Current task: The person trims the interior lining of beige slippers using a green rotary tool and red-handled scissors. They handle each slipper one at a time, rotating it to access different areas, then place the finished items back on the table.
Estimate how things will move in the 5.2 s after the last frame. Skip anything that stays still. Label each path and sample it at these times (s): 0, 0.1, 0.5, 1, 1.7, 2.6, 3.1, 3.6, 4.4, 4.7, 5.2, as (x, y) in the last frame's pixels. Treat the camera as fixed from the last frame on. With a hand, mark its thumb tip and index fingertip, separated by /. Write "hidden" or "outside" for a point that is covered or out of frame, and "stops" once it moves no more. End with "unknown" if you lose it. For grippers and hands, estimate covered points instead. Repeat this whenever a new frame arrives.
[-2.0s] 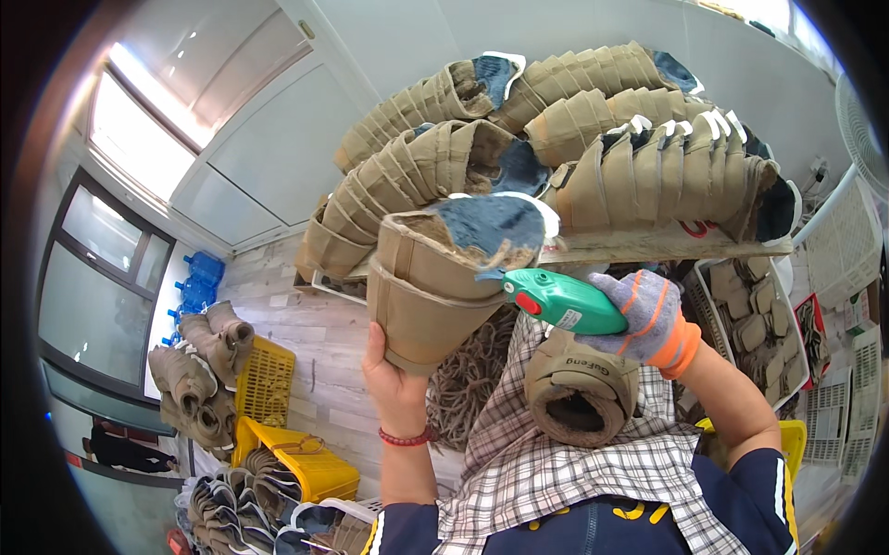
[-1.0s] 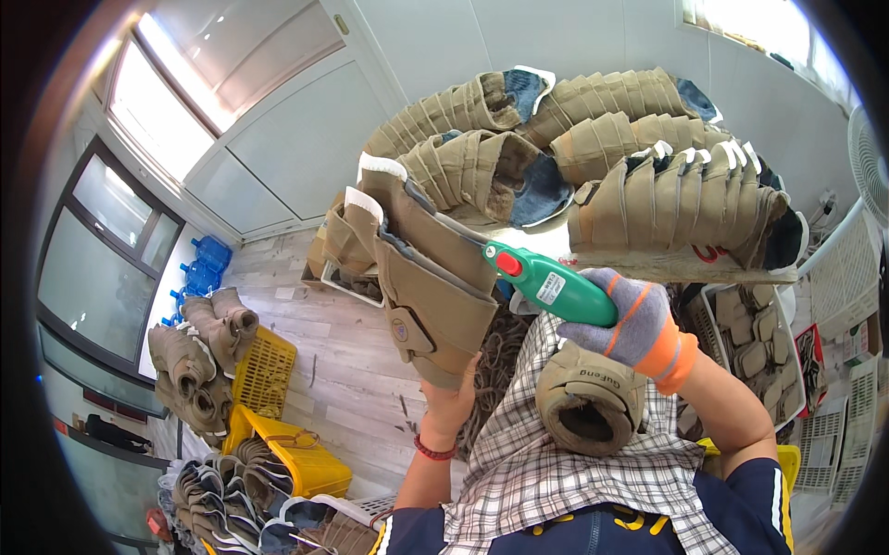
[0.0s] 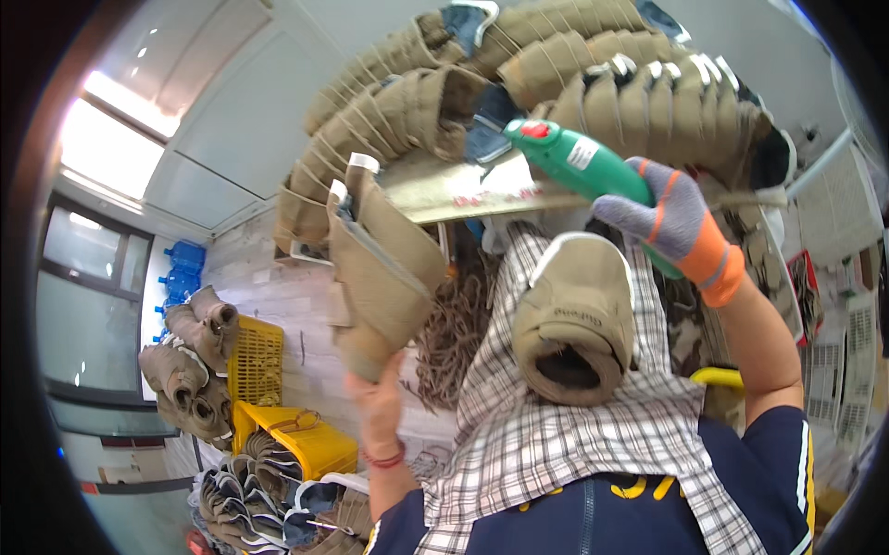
green electric cutter: (583, 164) (638, 186) (698, 225) (689, 233) (613, 249) (572, 215) (569, 181) (617, 190) (712, 260) (707, 263) (718, 272)
beige slipper upper: (372, 298) (373, 318) (596, 324) (449, 210) (450, 212) (425, 192) (460, 199) (434, 231) (607, 354) (619, 344) (578, 349)
beige slipper upper: (400, 236) (423, 256) (597, 248) (579, 331) stops
left hand: (403, 361)/(386, 344) (392, 394)/(370, 369) (555, 427)/(555, 414) (302, 242)/(345, 200) (399, 239)/(402, 208) (486, 265)/(484, 252) (495, 315)/(492, 319) (446, 321)/(447, 309) (567, 450)/(567, 438) (584, 425)/(585, 419) (511, 447)/(517, 438)
right hand: (597, 208)/(605, 198) (649, 233)/(654, 218) (700, 267)/(705, 256) (686, 278)/(704, 240) (629, 291)/(640, 233) (583, 267)/(595, 216) (579, 228)/(593, 213) (625, 227)/(634, 227) (710, 290)/(712, 287) (705, 294)/(707, 291) (715, 301)/(717, 299)

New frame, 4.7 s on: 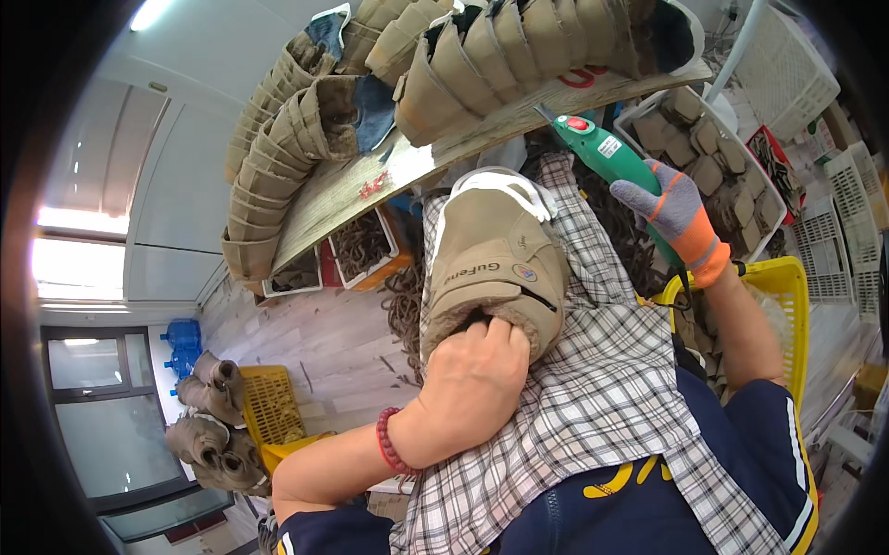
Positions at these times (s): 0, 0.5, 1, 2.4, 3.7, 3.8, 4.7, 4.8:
green electric cutter: (608, 155) (630, 161) (630, 161) (559, 130) (509, 77) (519, 100) (455, 147) (443, 147)
beige slipper upper: (495, 271) (482, 289) (282, 191) (198, 140) stops
beige slipper upper: hidden (422, 108) (422, 108) (347, 105) (322, 120) (313, 141) (328, 156) (310, 154)
left hand: (508, 367)/(506, 361) (449, 407)/(452, 396) (322, 245)/(324, 239) (358, 144)/(348, 129) (320, 176)/(319, 154) (259, 178)/(275, 149) (273, 194)/(282, 171) (263, 197)/(272, 170)
right hand: (614, 188)/(625, 186) (634, 193)/(644, 191) (634, 192)/(645, 193) (565, 169)/(582, 135) (517, 120)/(536, 87) (531, 146)/(545, 92) (490, 181)/(477, 109) (481, 181)/(467, 113)

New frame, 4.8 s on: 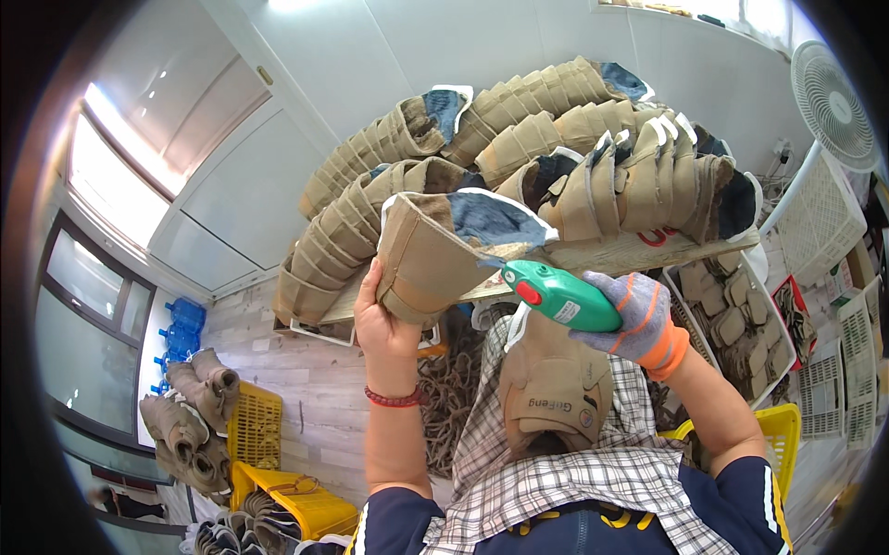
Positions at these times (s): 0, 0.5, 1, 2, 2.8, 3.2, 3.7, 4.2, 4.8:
green electric cutter: (561, 296) (562, 263) (681, 305) (635, 279) (594, 281) (609, 251) (630, 298) (605, 307) (585, 295)
beige slipper upper: (444, 255) (445, 227) (388, 269) (418, 166) stops
beige slipper upper: (521, 185) (521, 185) (521, 185) (483, 163) (493, 234) (509, 221) (476, 260) (487, 266) (460, 237)
left hand: (372, 266)/(388, 243) (434, 283)/(427, 247) (373, 350)/(375, 344) (455, 186)/(452, 168) (493, 278)/(482, 252) (514, 311)/(515, 302) (403, 254)/(421, 236) (416, 260)/(434, 245) (410, 269)/(414, 237)
right hand: (580, 331)/(592, 276) (567, 315)/(580, 264) (673, 344)/(692, 310) (629, 317)/(650, 285) (594, 331)/(612, 289) (608, 299)/(619, 278) (636, 332)/(658, 288) (618, 339)/(633, 290) (591, 339)/(605, 288)

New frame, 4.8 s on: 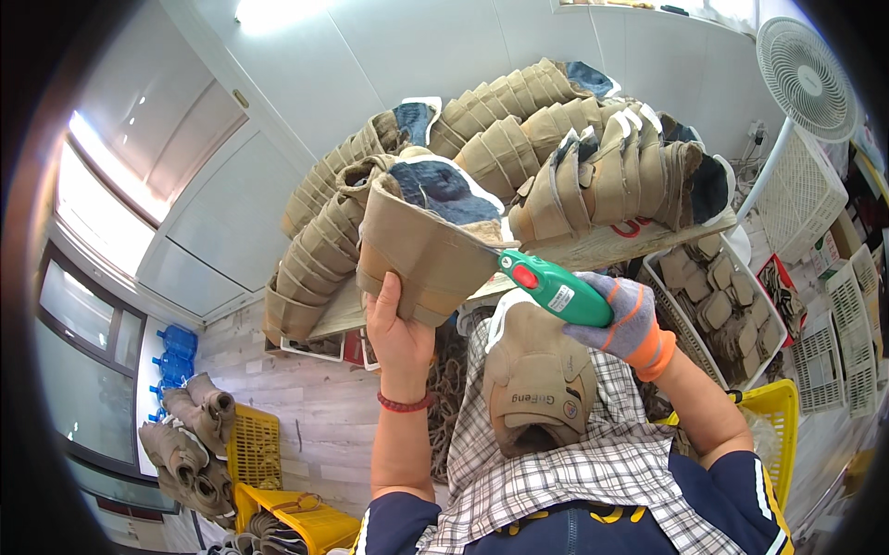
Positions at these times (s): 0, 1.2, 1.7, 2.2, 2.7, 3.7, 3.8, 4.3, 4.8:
green electric cutter: (556, 289) (645, 271) (606, 265) (611, 275) (612, 281) (587, 284) (585, 282) (585, 255) (598, 233)
beige slipper upper: (431, 243) (404, 119) stops
beige slipper upper: (567, 194) (567, 194) (515, 204) (487, 225) (496, 225) (483, 200) (488, 198) (494, 177) (523, 140)
beige slipper upper: (536, 211) (542, 212) (471, 227) (448, 269) (451, 276) (452, 266) (458, 266) (455, 232) (486, 227)
left hand: (383, 277)/(386, 246) (545, 238)/(541, 226) (458, 239)/(456, 225) (399, 263)/(417, 249) (402, 268)/(422, 253) (422, 283)/(428, 255) (434, 284)/(432, 253) (486, 300)/(482, 284) (488, 329)/(504, 309)
right hand: (566, 331)/(574, 280) (641, 303)/(655, 285) (604, 298)/(622, 272) (617, 306)/(636, 265) (620, 309)/(637, 266) (589, 320)/(601, 278) (587, 321)/(599, 279) (582, 297)/(599, 262) (596, 273)/(606, 257)

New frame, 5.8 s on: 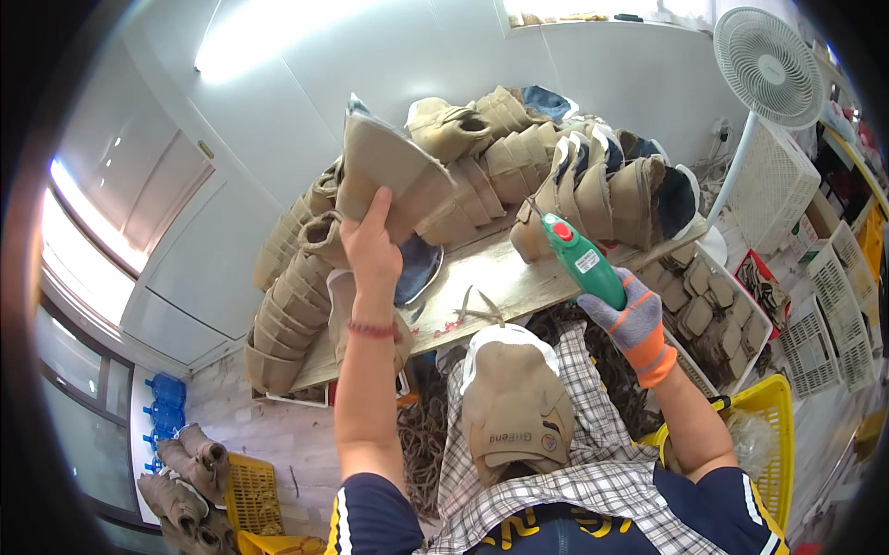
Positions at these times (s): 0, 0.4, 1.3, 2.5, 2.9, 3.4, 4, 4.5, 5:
green electric cutter: (585, 262) (570, 305) (544, 320) (554, 262) (560, 259) (605, 278) (631, 284) (597, 294) (592, 301)
beige slipper upper: (389, 173) (424, 280) (436, 285) (449, 250) (476, 273) (376, 128) (380, 154) stops
nested beige slipper uppers: (549, 219) (549, 219) (549, 219) (549, 219) (549, 219) (549, 219) (564, 209) (438, 259) (451, 293)
left hand: (377, 187)/(379, 177) (354, 274)/(372, 259) (380, 291)/(398, 272) (477, 350)/(484, 333) (500, 354)/(493, 335) (381, 161)/(362, 138) (535, 242)/(535, 235) (371, 273)/(386, 259) (381, 308)/(395, 290)
right hand: (583, 301)/(598, 277) (582, 336)/(600, 288) (555, 353)/(567, 305) (554, 301)/(563, 292) (565, 294)/(570, 290) (604, 308)/(611, 304) (629, 311)/(635, 304) (600, 327)/(620, 286) (605, 326)/(617, 284)

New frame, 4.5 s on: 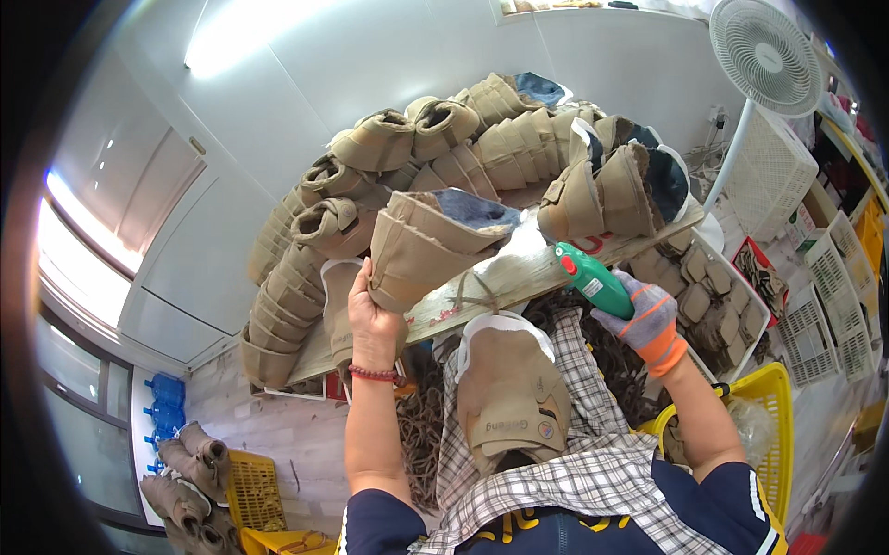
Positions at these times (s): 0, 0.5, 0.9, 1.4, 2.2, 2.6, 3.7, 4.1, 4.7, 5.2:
green electric cutter: (594, 280) (589, 288) (583, 301) (556, 308) (576, 319) (557, 318) (546, 306) (556, 266) (654, 246) (683, 269)
nested beige slipper uppers: (431, 246) (444, 280) (451, 282) (454, 285) (462, 286) (455, 280) (439, 249) (455, 235) (436, 96) (411, 90)
left hand: (365, 262)/(380, 247) (376, 298)/(390, 279) (384, 298)/(398, 279) (388, 296)/(405, 281) (395, 297)/(411, 281) (383, 302)/(402, 282) (469, 332)/(466, 320) (480, 341)/(485, 328) (429, 166)/(414, 151) (496, 150)/(482, 139)
right hand: (598, 314)/(618, 273) (603, 314)/(614, 271) (598, 326)/(605, 281) (564, 340)/(576, 291) (591, 342)/(598, 300) (570, 348)/(581, 302) (550, 347)/(561, 303) (560, 309)/(566, 292) (650, 281)/(655, 274) (678, 298)/(684, 294)

